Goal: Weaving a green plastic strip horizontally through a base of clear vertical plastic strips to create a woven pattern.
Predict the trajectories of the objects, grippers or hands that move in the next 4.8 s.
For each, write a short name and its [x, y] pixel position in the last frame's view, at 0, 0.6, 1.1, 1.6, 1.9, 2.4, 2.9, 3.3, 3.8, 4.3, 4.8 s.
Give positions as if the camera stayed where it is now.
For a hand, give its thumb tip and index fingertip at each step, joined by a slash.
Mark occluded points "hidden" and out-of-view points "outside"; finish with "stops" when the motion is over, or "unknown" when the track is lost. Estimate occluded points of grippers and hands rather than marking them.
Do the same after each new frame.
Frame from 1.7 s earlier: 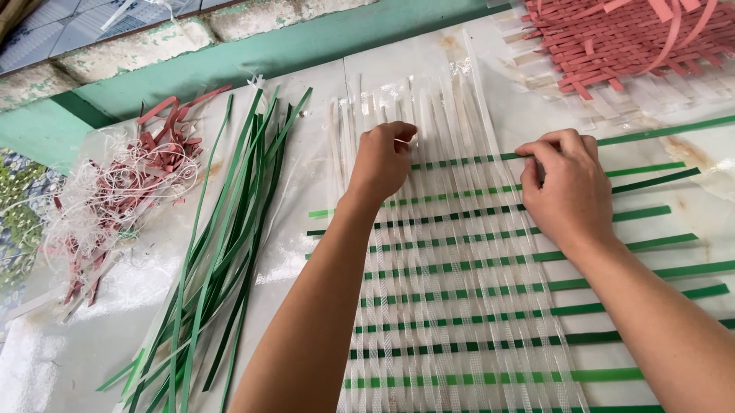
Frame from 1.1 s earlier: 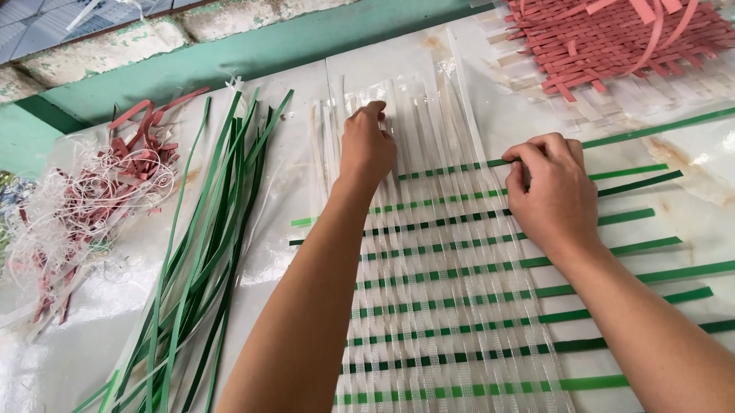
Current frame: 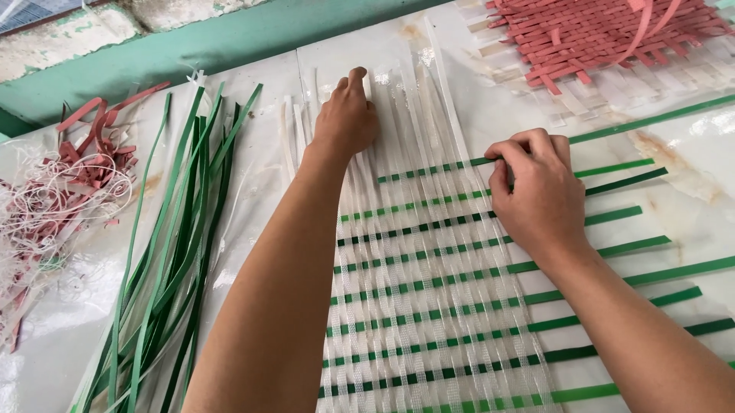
left hand: [360, 105]/[365, 75] [370, 128]/[366, 79] [366, 145]/[364, 80] [370, 145]/[367, 101] [368, 142]/[366, 98] [358, 116]/[369, 94] [356, 111]/[360, 79] [359, 126]/[367, 99] [349, 145]/[359, 150] [365, 118]/[345, 126] [356, 135]/[353, 132]

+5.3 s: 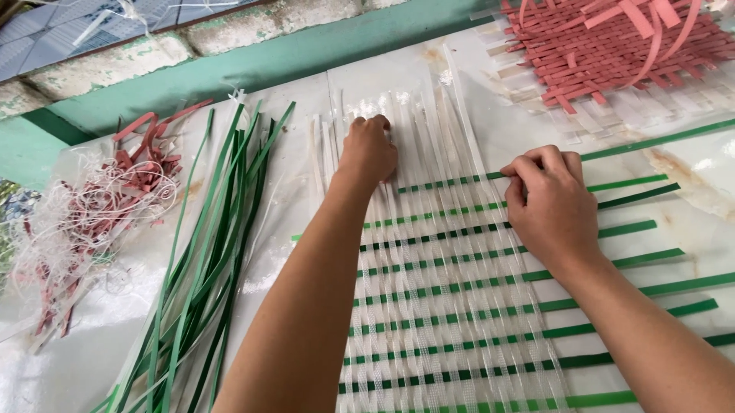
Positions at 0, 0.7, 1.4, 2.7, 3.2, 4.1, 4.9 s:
left hand: [382, 146]/[385, 129] [384, 135]/[386, 129] [386, 120]/[383, 115] [387, 130]/[393, 101] [381, 130]/[383, 108] [400, 117]/[387, 103] [372, 187]/[392, 179]

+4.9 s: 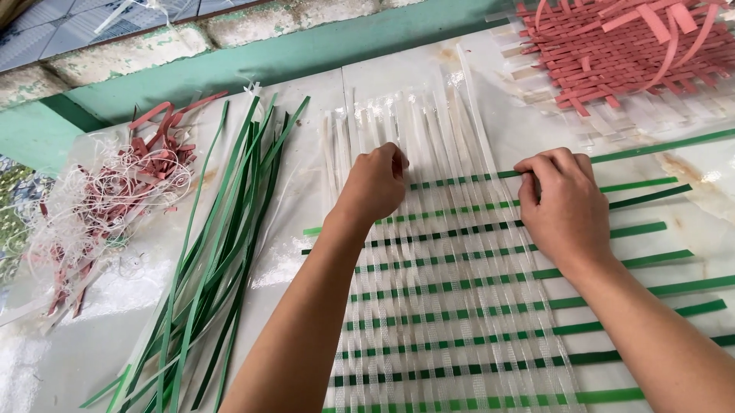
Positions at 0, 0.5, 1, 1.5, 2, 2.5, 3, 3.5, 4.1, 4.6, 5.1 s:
long green plastic strip: [593, 159] [586, 160] [582, 160] [581, 160] [579, 157] [577, 158] [576, 159] [577, 160] [575, 159] stops
left hand: [384, 181]/[404, 173] [371, 160]/[398, 145] [386, 121]/[376, 105] [371, 164]/[390, 164] [372, 175]/[389, 166] [378, 179]/[391, 167] [380, 186]/[392, 166] [387, 184]/[396, 164] [371, 175]/[388, 159] [357, 143]/[367, 121] [361, 150]/[366, 89]

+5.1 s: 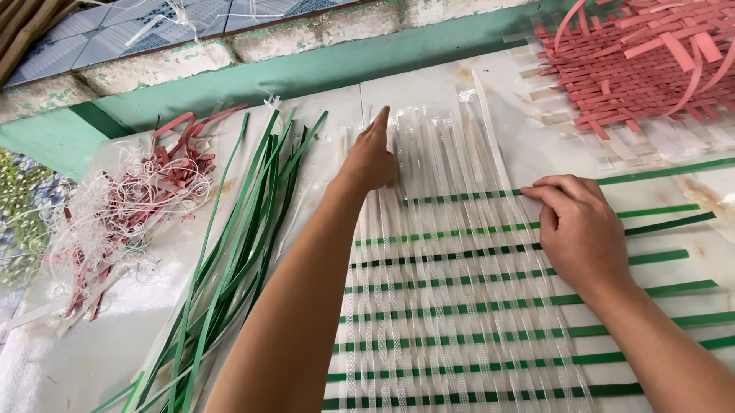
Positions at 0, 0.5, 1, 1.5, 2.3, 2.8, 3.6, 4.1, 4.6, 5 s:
left hand: [379, 167]/[386, 107] [384, 136]/[378, 102] [390, 133]/[379, 121] [380, 190]/[399, 174] [387, 208]/[408, 164] [391, 203]/[400, 157] [365, 182]/[380, 163] [372, 153]/[374, 154] [386, 181]/[387, 155] [392, 181]/[374, 149]

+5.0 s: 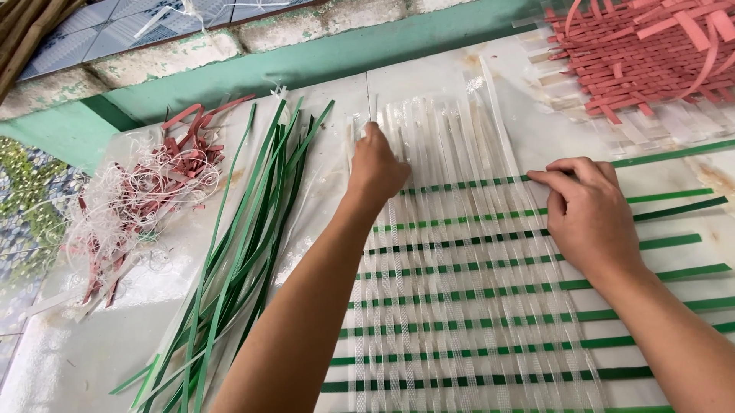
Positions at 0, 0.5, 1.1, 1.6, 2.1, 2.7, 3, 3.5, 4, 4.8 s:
long green plastic strip: [597, 166] [591, 169] [584, 170] stops
left hand: [397, 169]/[378, 137] [386, 168]/[387, 170] [367, 172]/[388, 168] [357, 147]/[371, 131] [363, 148]/[381, 117] [387, 129]/[388, 118] [384, 132]/[386, 117] [380, 130]/[377, 117] [387, 130]/[373, 122] [379, 142]/[372, 128]

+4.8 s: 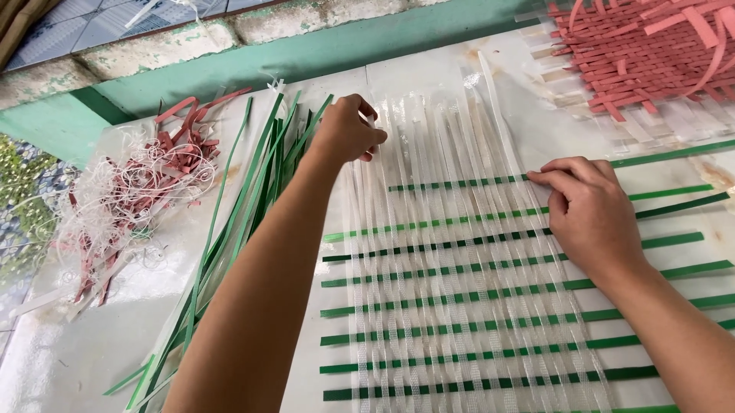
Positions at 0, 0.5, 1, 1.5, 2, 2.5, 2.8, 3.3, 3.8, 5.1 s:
long green plastic strip: [588, 168] [588, 168] [584, 169] [586, 167] [582, 170] [580, 169] [579, 168] [579, 168] [576, 168] [572, 167]
left hand: [382, 137]/[374, 123] [380, 171]/[377, 161] [369, 194]/[384, 176] [374, 199]/[383, 175] [356, 190]/[375, 174] [353, 160]/[362, 136] [356, 156]/[359, 114] [364, 129]/[365, 87] [362, 114]/[358, 111] [343, 193]/[369, 183]

